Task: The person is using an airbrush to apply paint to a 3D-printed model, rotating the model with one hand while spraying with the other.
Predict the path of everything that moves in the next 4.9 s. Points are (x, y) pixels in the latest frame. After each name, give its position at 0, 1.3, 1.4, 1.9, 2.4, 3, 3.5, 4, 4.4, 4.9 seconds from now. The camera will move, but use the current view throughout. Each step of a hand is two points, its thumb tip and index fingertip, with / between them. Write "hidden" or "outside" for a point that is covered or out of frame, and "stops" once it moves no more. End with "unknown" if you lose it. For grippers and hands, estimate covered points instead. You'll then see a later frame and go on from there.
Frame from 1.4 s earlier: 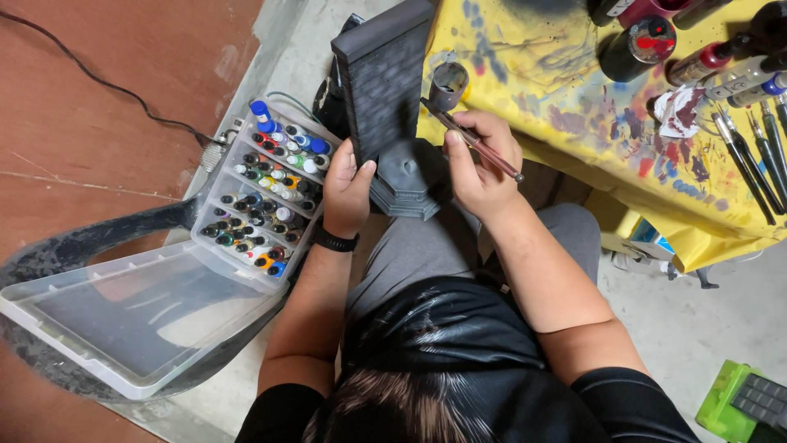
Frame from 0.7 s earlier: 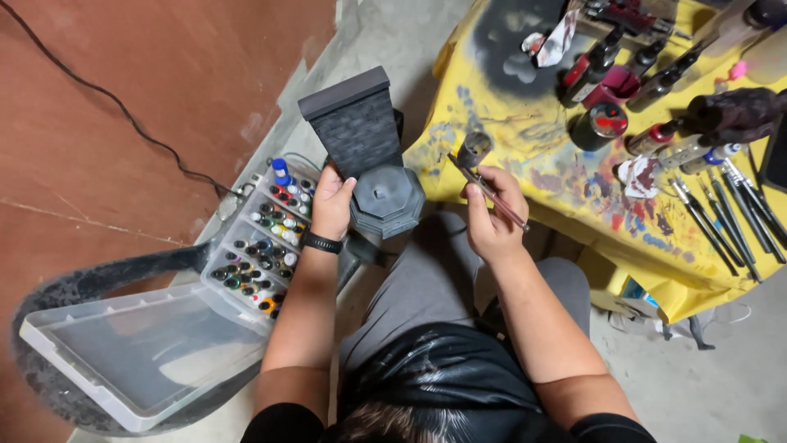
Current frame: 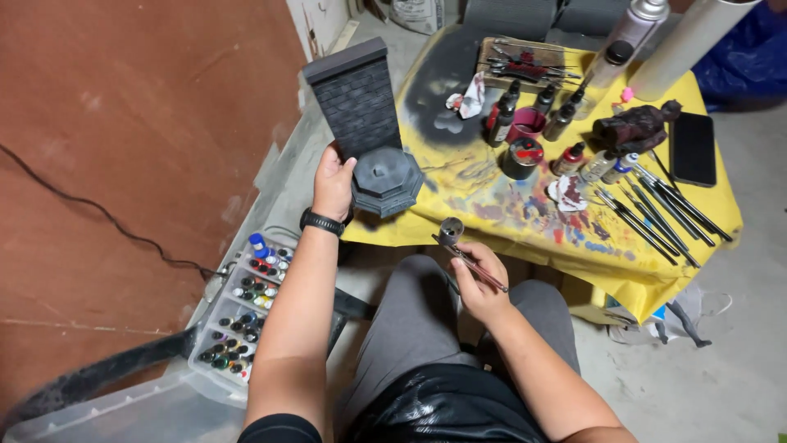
gray model with brick wall and octagonal pedestal: (374, 145) (431, 106) stops
airbrush with red handle and paint cup: (467, 261) (511, 271) (510, 271) (504, 275) (501, 281) (504, 284) (510, 281) (543, 115) (523, 6) (514, 1)
left hand: (353, 154)/(346, 128) (394, 116)/(390, 92) (389, 124)/(392, 107) (363, 386)/(375, 390) (403, 362)/(408, 363) (471, 363)/(468, 353) (447, 280)/(464, 286) (438, 313)/(444, 316) (447, 311)/(429, 318) (441, 308)/(435, 315)
right hand: (455, 259)/(458, 246) (497, 266)/(500, 256) (498, 266)/(500, 254) (492, 268)/(484, 261) (494, 275)/(482, 267) (488, 279)/(481, 271) (497, 280)/(491, 271) (533, 123)/(536, 109) (506, 6)/outside (493, 5)/outside

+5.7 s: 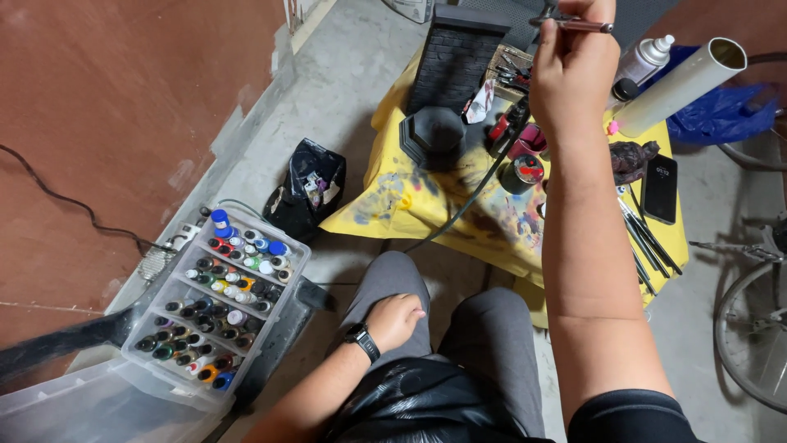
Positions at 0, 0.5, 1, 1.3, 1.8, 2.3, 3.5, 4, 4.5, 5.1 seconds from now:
airbrush with red handle and paint cup: (571, 23) (551, 22) (518, 14) (508, 9) (525, 12) (542, 19) (556, 21) (507, 36) (568, 52) (534, 59)
right hand: (553, 21)/(560, 10) (534, 19)/(540, 9) (497, 15)/(502, 2) (487, 9)/outside (503, 10)/outside (525, 17)/(529, 9) (541, 19)/(545, 12) (487, 31)/(493, 22) (552, 46)/(560, 39) (516, 52)/(525, 44)

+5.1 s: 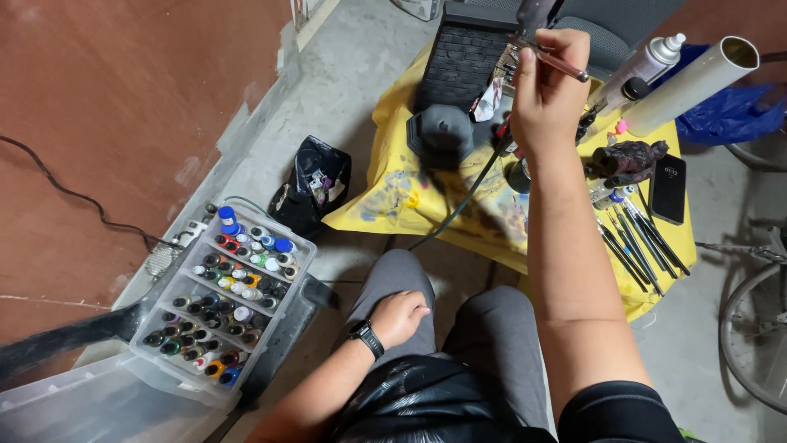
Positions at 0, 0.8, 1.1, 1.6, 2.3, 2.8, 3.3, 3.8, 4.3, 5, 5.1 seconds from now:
gray model with brick wall and octagonal pedestal: (450, 102) (450, 102) (450, 102) (450, 102) (450, 102) (447, 105) (444, 128) (436, 148) stops
airbrush with red handle and paint cup: (546, 57) (529, 179) (514, 250) (495, 319) (492, 318) (498, 315) (512, 310) (544, 240) (536, 204) (504, 207) (501, 207)
left hand: (426, 309)/(419, 314) (425, 313)/(422, 311) (424, 313)/(429, 312) (428, 315)/(428, 323) (445, 210)/(442, 200) (471, 144)/(434, 105) (444, 166)/(440, 114) (413, 187)/(412, 177) (433, 316)/(424, 314) (437, 303)/(428, 304) (436, 303)/(429, 303)
right hand: (527, 49)/(536, 41) (510, 165)/(515, 150) (500, 249)/(503, 236) (484, 314)/(481, 306) (483, 311)/(477, 305) (488, 314)/(484, 307) (504, 308)/(498, 298) (532, 235)/(535, 221) (525, 199)/(529, 184) (496, 201)/(499, 188) (493, 200)/(496, 188)

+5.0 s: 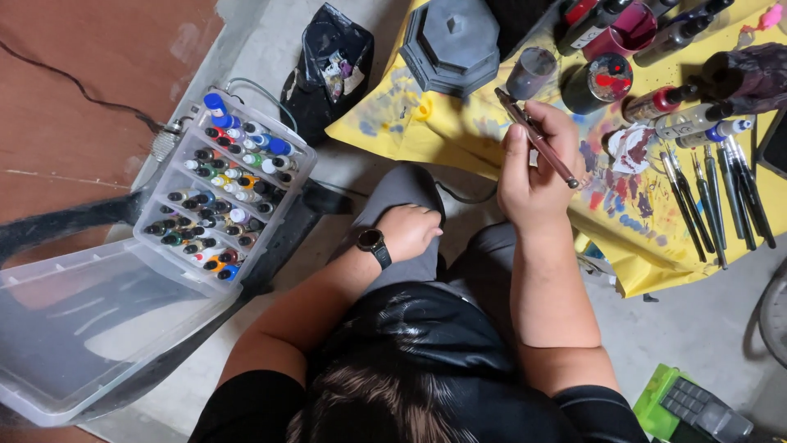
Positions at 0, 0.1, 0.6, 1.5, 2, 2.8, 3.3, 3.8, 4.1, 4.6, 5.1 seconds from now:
airbrush with red handle and paint cup: (535, 135) (530, 135) (525, 130) (516, 133) (505, 130) (527, 130) (519, 134) (508, 129) (516, 123) (525, 126) (525, 119)
right hand: (524, 125)/(534, 105) (521, 123)/(529, 104) (513, 119)/(521, 103) (505, 121)/(515, 106) (500, 121)/(512, 104) (519, 120)/(529, 105) (512, 123)/(523, 108) (500, 120)/(510, 104) (508, 113)/(519, 97) (516, 115)/(527, 101) (515, 108)/(525, 94)

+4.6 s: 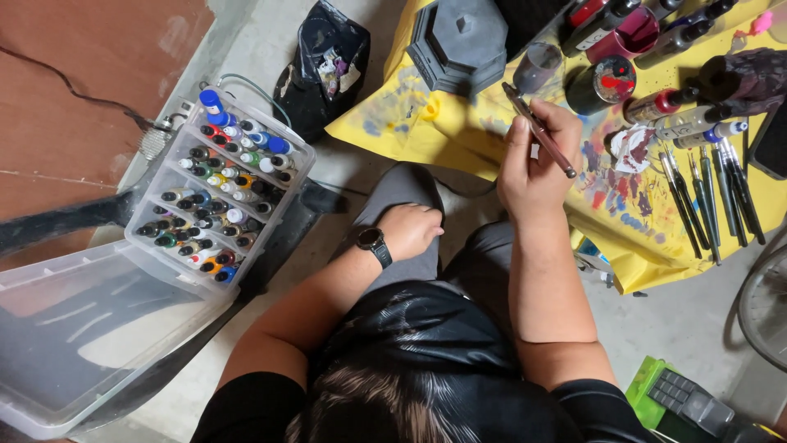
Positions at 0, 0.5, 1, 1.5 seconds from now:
airbrush with red handle and paint cup: (539, 128) (539, 121) (528, 126) (519, 125)

